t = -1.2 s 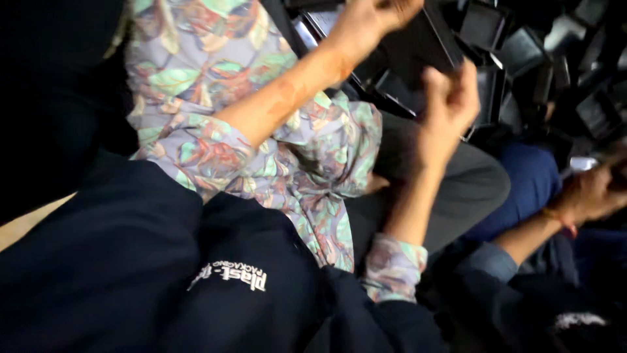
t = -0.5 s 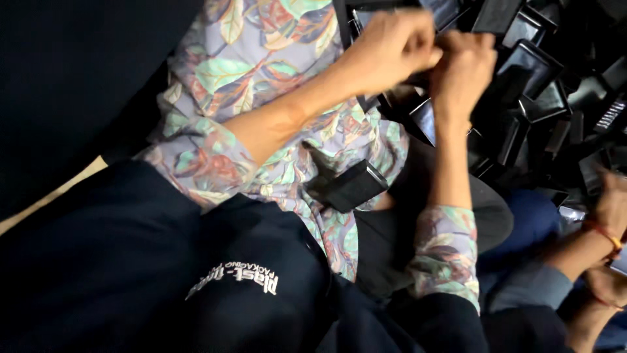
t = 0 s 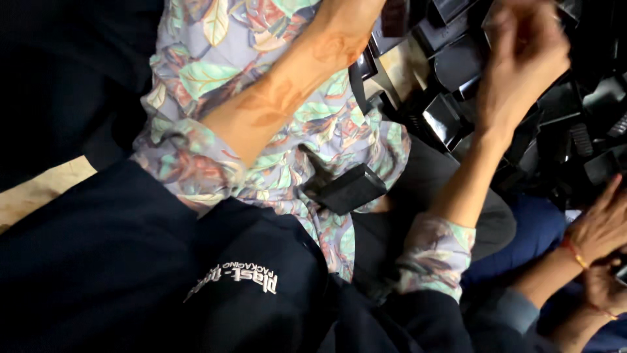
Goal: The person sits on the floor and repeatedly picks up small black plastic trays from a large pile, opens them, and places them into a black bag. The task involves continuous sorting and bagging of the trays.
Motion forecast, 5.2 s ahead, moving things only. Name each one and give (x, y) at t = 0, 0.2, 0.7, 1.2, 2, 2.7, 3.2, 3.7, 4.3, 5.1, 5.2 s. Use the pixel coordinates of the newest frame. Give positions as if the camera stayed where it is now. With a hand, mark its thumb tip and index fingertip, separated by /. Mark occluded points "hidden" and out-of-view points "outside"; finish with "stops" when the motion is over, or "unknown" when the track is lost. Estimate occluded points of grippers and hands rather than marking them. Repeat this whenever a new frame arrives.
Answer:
black plastic tray case: (395, 17) (397, 29) (427, 75) (418, 68) (485, 87) (382, 197) (382, 197) (382, 197) hidden hidden hidden
ribbed black plastic insert: hidden (460, 67) (440, 64) (438, 50) (496, 68) hidden hidden hidden hidden hidden hidden
left hand: outside outside/(419, 6) (452, 11)/(464, 30) outside/(457, 13) (465, 40)/(465, 28) outside outside outside outside outside outside
right hand: (483, 21)/(487, 13) (458, 63)/(473, 36) (455, 62)/(456, 31) (435, 59)/(469, 30) (491, 96)/(514, 88) outside outside outside outside (395, 41)/outside (443, 50)/(498, 2)

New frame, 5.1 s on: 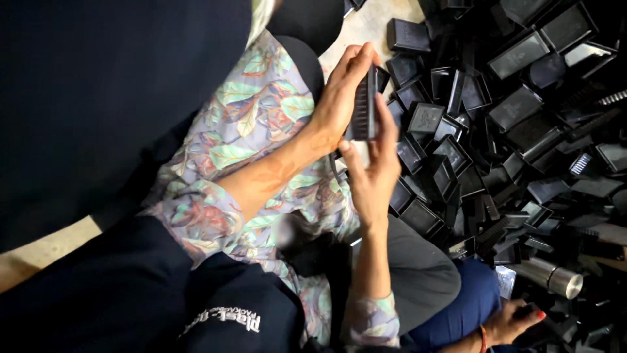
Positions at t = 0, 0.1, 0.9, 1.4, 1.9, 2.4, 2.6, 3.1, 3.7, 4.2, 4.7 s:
black plastic tray case: (364, 106) (395, 106) (337, 245) stops
black plastic tray case: hidden hidden (350, 124) (351, 139) (358, 91) (368, 107) (368, 112) (367, 116) (367, 118) (357, 111) (422, 150)
ribbed black plastic insert: (363, 108) (397, 104) hidden hidden hidden hidden hidden hidden hidden hidden hidden
ribbed black plastic insert: (455, 93) (455, 93) (455, 93) (455, 93) (455, 93) (450, 84) (449, 82) (477, 88) (401, 111) (363, 107) (426, 133)
left hand: (366, 52)/(380, 65) (380, 64)/(395, 70) (379, 60)/(362, 96) (384, 72)/(380, 94) (376, 54)/(372, 53) (369, 55)/(386, 84) (372, 61)/(388, 86) (373, 69)/(387, 94) (373, 65)/(391, 89) (364, 64)/(379, 86) (410, 123)/(400, 111)
right hand: (359, 138)/(388, 101) (389, 145)/(418, 120) (370, 205)/(368, 190) (349, 128)/(364, 119) (391, 101)/(383, 96) (443, 89)/(458, 89) (438, 83)/(451, 83) (474, 92)/(484, 87) (391, 130)/(405, 119) (350, 135)/(367, 114) (420, 162)/(442, 157)

